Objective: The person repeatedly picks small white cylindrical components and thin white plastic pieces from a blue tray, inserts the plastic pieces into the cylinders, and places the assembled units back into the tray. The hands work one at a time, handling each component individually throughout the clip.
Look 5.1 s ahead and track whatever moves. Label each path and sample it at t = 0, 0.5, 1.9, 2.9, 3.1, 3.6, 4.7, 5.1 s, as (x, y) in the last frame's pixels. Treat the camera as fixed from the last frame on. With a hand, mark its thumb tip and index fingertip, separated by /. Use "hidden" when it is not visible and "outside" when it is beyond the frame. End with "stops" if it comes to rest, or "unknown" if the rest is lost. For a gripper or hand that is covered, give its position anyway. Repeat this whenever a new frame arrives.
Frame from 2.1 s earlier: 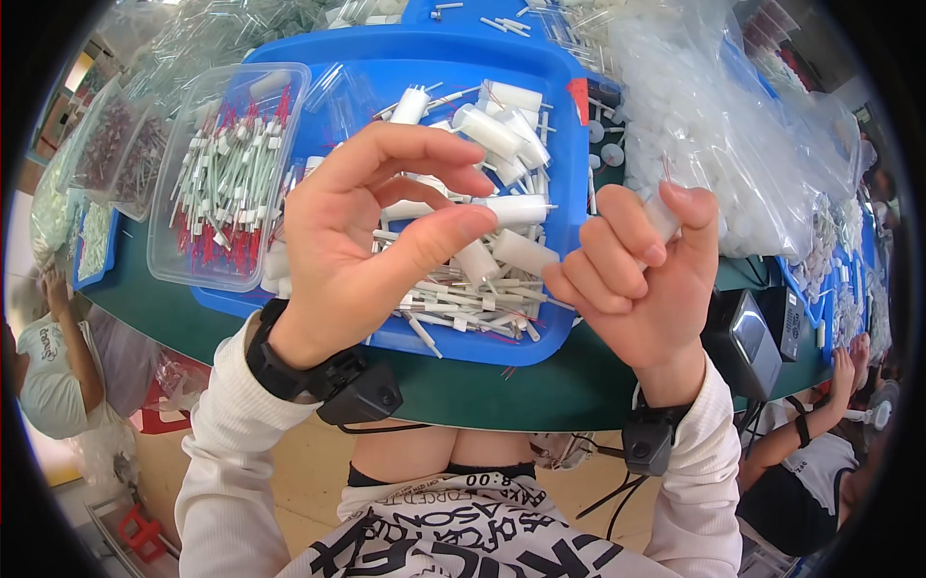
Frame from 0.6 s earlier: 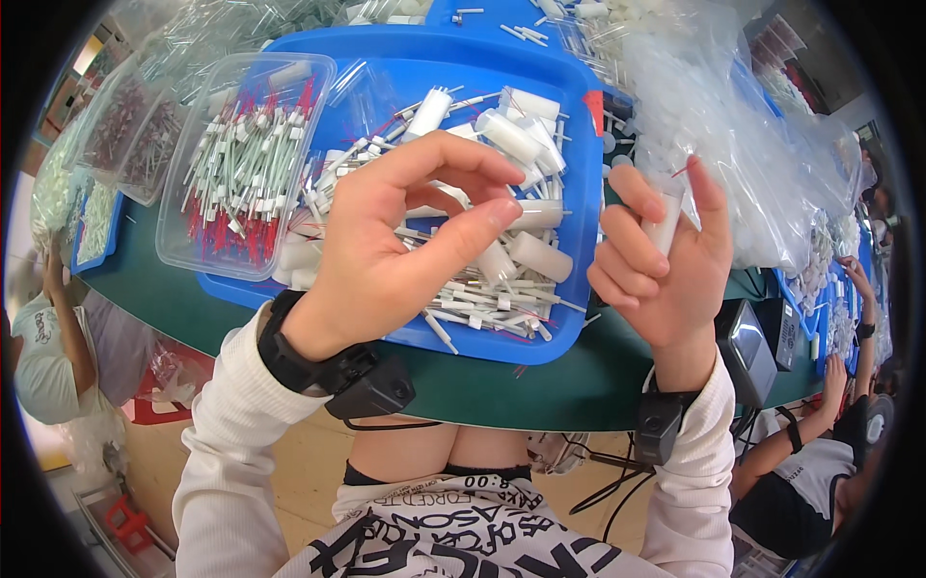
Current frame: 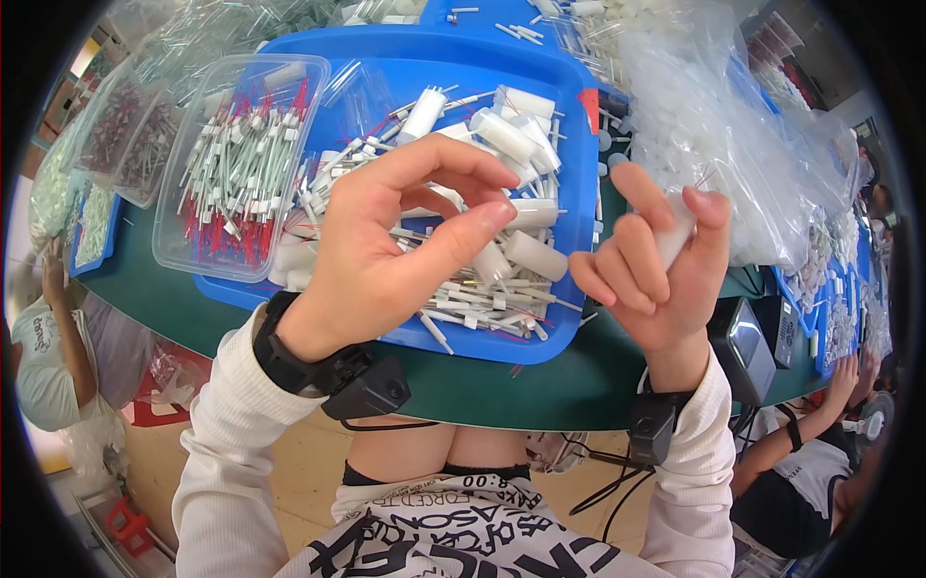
white cylinder unit in clear casing: (671, 231) (654, 223) (524, 189) (636, 159) (607, 119) (522, 99) stops
plastic cap with thin white stem and wires: hidden hidden hidden hidden hidden hidden (617, 62) (382, 99)
left hand: (486, 217)/(500, 182) (486, 217)/(500, 182) (480, 213)/(486, 146) (465, 171)/(458, 109) (430, 148)/(433, 106) (436, 174)/(460, 127) (452, 159)/(452, 105) (366, 109)/(382, 87)
right hand: (697, 166)/(673, 228) (679, 163)/(657, 226) (587, 216)/(578, 205) (632, 168)/(619, 117) (581, 128)/(596, 75) (547, 114)/(549, 100) (616, 88)/(635, 60) outside

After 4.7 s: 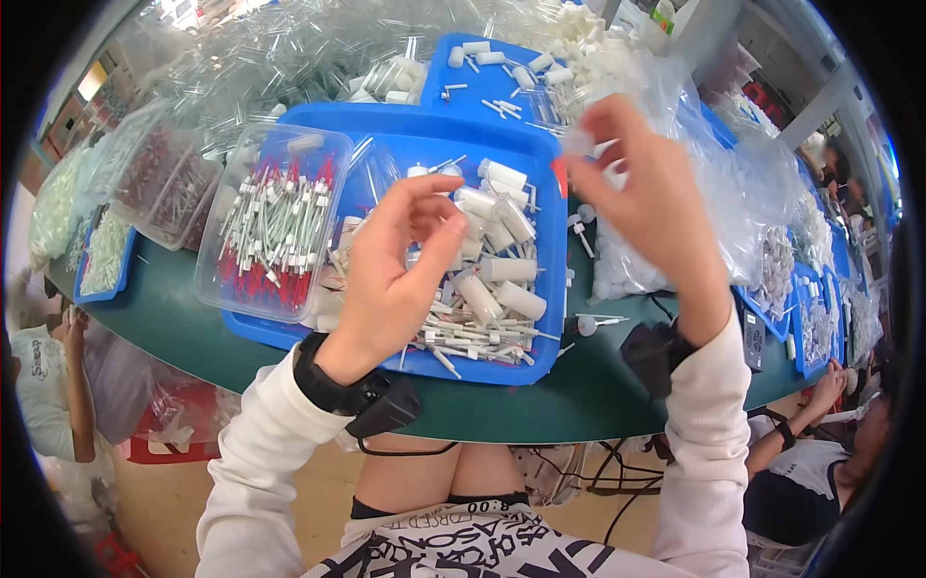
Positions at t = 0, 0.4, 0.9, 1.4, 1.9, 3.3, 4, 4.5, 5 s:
plastic cap with thin white stem and wires: (577, 143) (401, 177) (372, 160) (381, 147) (454, 196) (506, 262) (524, 291) (479, 241) (487, 259)
white foam cylinder: hidden hidden hidden (539, 89) (610, 213) (563, 267) (553, 288) (530, 238) (545, 252)
clear plastic tube casing: hidden hidden hidden hidden (549, 219) hidden hidden (620, 272) (613, 271)
left hand: (458, 228)/(457, 185) (390, 186)/(399, 166) (356, 177)/(354, 164) (362, 165)/(360, 148) (449, 222)/(434, 181) (489, 282)/(502, 250) (511, 308)/(519, 285) (477, 266)/(471, 229) (480, 283)/(476, 235)
right hand: (576, 165)/(591, 139) (471, 79)/(471, 60) (528, 66)/(538, 59) (549, 106)/(550, 88) (561, 234)/(575, 216) (561, 275)/(570, 250) (543, 296)/(548, 268) (636, 222)/(591, 197) (556, 288)/(550, 235)

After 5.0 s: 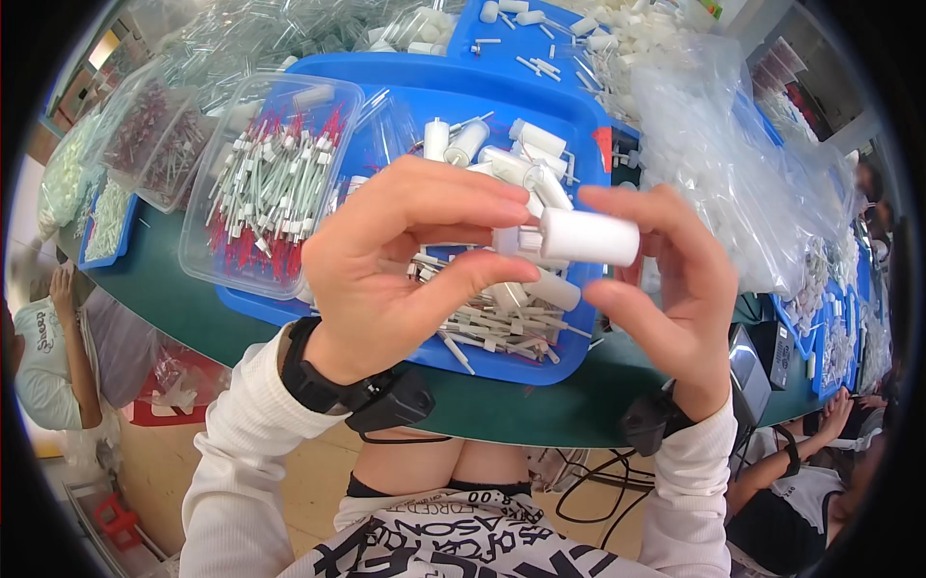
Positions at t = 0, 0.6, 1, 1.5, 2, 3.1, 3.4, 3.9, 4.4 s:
plastic cap with thin white stem and wires: (517, 238) (519, 237) (521, 240) (523, 247) (522, 252) (523, 254) (527, 256) (501, 229) (488, 216)
white foam cylinder: (590, 237) (586, 241) (589, 247) (587, 255) (584, 259) (582, 259) (581, 263) (552, 230) (542, 217)
clear plastic tube casing: (667, 270) (658, 269) (652, 268) hidden hidden hidden hidden (645, 241) (643, 222)
left hand: (506, 267)/(505, 208) (509, 270)/(508, 207) (514, 280)/(509, 208) (516, 283)/(505, 213) (519, 286)/(509, 217) (520, 297)/(511, 228) (517, 288)/(516, 235) (511, 261)/(516, 205) (503, 226)/(516, 189)
right hand: (598, 283)/(596, 215) (586, 281)/(592, 224) (596, 296)/(611, 232) (589, 280)/(600, 232) (586, 290)/(585, 241) (591, 290)/(607, 226) (595, 295)/(609, 249) (679, 239)/(632, 171) (611, 247)/(637, 195)

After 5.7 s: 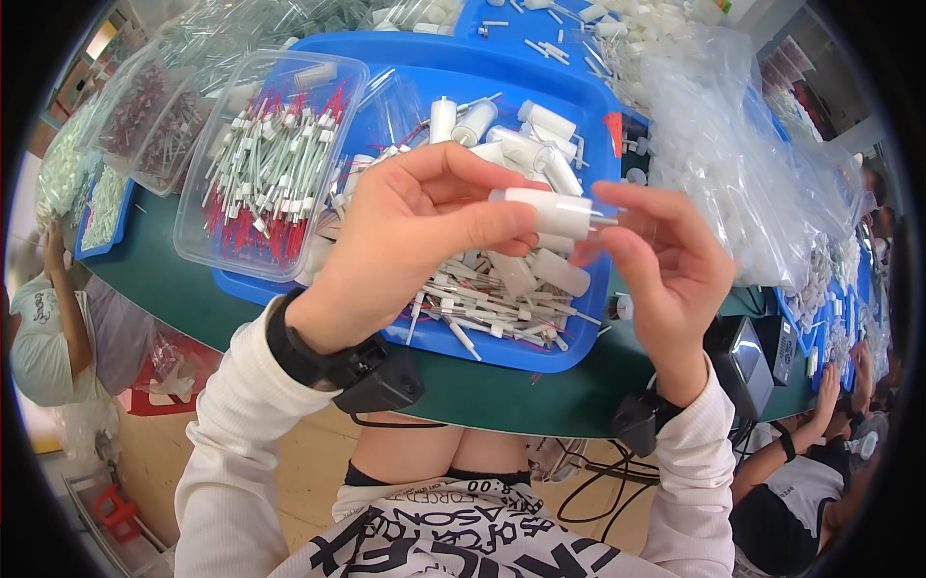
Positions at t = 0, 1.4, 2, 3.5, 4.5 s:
plastic cap with thin white stem and wires: (499, 202) (530, 216) (546, 226) (540, 222) (685, 219)
white foam cylinder: (550, 212) (572, 230) (581, 235) (581, 234) (671, 246)
clear plastic tube casing: (625, 224) (572, 230) (581, 235) (581, 234) (671, 246)
left hand: (511, 216)/(519, 190) (511, 236)/(535, 199) (516, 249)/(533, 204) (510, 246)/(536, 201) (519, 226)/(532, 146)
right hand: (600, 242)/(601, 205) (562, 252)/(580, 204) (564, 246)/(580, 206) (564, 251)/(575, 205) (702, 197)/(683, 259)

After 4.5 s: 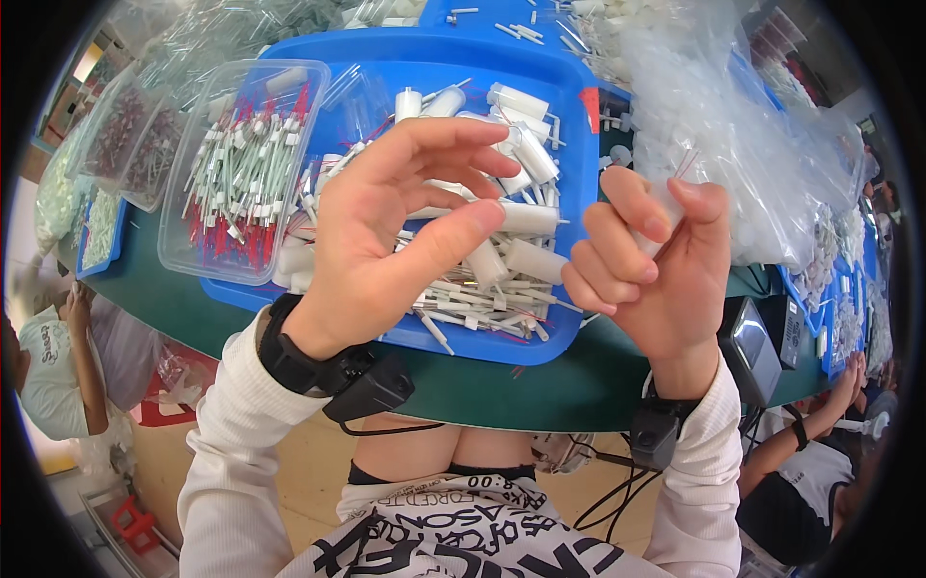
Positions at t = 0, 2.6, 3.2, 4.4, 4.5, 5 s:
plastic cap with thin white stem and wires: (667, 194) (640, 202) (633, 196) (490, 186) (488, 185) (432, 141)
white foam cylinder: (653, 224) (630, 233) (625, 236) (546, 188) (544, 184) (466, 126)
clear plastic tube casing: (653, 224) (630, 233) (625, 236) (543, 188) (541, 184) (463, 127)
left hand: (478, 214)/(491, 129) (482, 223)/(497, 167) (486, 221)/(500, 167) (475, 219)/(484, 160) (474, 219)/(483, 159) (425, 164)/(419, 123)
right hand: (684, 168)/(667, 238) (662, 164)/(567, 157) (671, 166)/(604, 236) (625, 200)/(600, 183) (629, 196)/(599, 178) (635, 223)/(642, 208)

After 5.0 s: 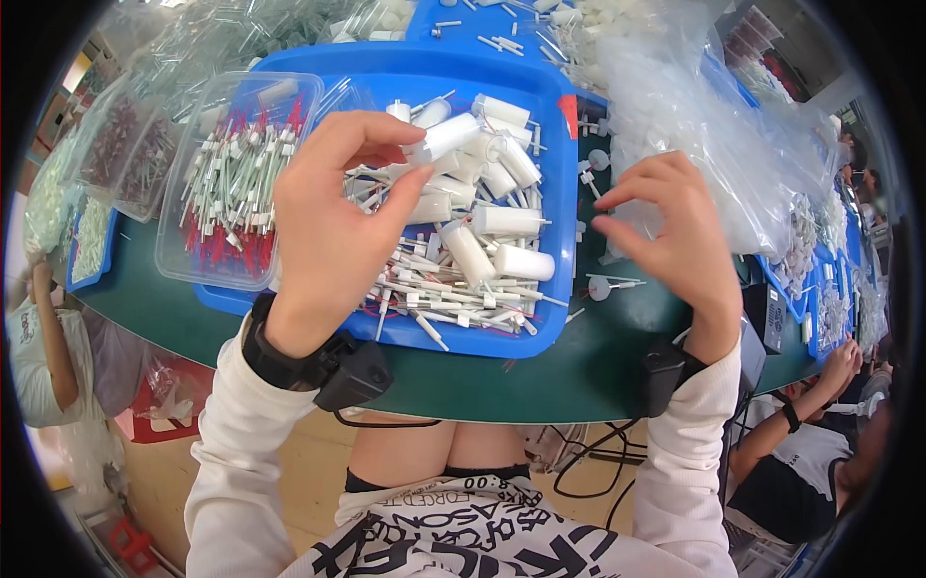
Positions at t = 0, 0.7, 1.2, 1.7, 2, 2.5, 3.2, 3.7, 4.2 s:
white foam cylinder: (453, 134) (438, 117) stops
clear plastic tube casing: (450, 136) (438, 117) stops
plastic cap with thin white stem and wires: hidden (517, 219) (474, 174) (477, 181) (475, 182) (446, 153) (460, 168) (489, 205) (488, 215)
white foam cylinder: (524, 263) (524, 263) (564, 212) (591, 197) (586, 201) (573, 198) (565, 203) (586, 215) (543, 239)
left hand: (415, 170)/(409, 133) (500, 249)/(517, 187) (458, 207)/(456, 152) (458, 217)/(461, 163) (454, 209)/(451, 156) (422, 176)/(405, 134) (445, 198)/(422, 156) (462, 217)/(467, 169) (475, 244)/(483, 203)
right hand: (613, 221)/(619, 207) (552, 229)/(543, 194) (561, 238)/(568, 208) (579, 216)/(589, 172) (575, 222)/(584, 175) (558, 238)/(575, 174) (561, 232)/(567, 175) (569, 253)/(590, 173) (543, 269)/(540, 210)

